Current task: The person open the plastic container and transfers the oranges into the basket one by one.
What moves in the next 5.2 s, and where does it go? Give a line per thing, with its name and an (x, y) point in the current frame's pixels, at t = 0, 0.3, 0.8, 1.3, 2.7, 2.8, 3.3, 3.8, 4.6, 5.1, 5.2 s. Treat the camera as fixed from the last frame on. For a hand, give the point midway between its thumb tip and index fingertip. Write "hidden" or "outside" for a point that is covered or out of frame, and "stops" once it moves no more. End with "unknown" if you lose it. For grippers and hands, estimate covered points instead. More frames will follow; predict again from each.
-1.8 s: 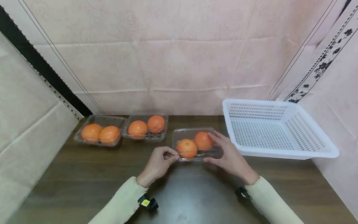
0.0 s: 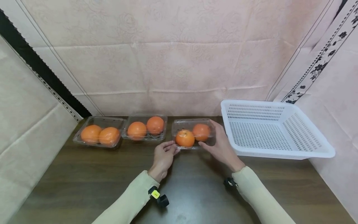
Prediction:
clear plastic clamshell container: (194, 134) (194, 132) (194, 129) (193, 126) stops
orange: (201, 132) (201, 130) (200, 127) (201, 126) (200, 124) stops
orange: (185, 139) (185, 136) (184, 133) stops
left hand: (174, 144) (174, 141) (173, 139) (174, 137) stops
right hand: (203, 132) (204, 126) (205, 120) (206, 114) (194, 125) (194, 124) (194, 126) (194, 127) (195, 125) stops

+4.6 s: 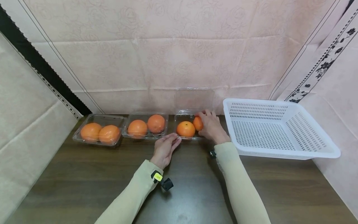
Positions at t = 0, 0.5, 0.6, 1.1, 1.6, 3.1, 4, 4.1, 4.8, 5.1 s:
orange: (201, 123) (201, 121) (201, 121) (201, 121) (202, 119) (204, 117) (211, 117) (212, 117) (220, 115) (225, 115)
right hand: (196, 124) (196, 122) (196, 122) (196, 121) (196, 119) (200, 117) (207, 117) (208, 117) (217, 115) (222, 115)

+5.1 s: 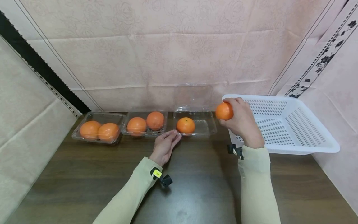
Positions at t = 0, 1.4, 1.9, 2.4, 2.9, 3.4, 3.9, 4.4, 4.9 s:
orange: (224, 111) (239, 115) (241, 118) (243, 120) (243, 123) (243, 126) (244, 129) (244, 131) (243, 133)
right hand: (221, 111) (234, 115) (236, 119) (237, 121) (237, 123) (238, 127) (238, 131) (237, 133) (238, 134)

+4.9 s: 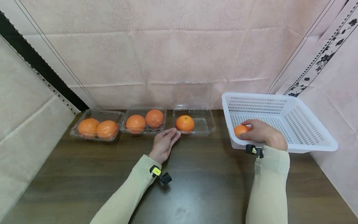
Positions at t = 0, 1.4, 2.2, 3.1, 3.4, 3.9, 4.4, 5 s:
right hand: (237, 132) (241, 131) (242, 127) (233, 116) (226, 113) (214, 111) (204, 112) (192, 113)

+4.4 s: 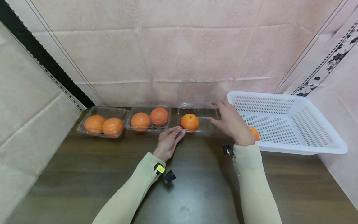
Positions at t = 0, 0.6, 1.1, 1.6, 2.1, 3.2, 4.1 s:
right hand: (209, 111) (197, 112) (191, 114) (188, 116) stops

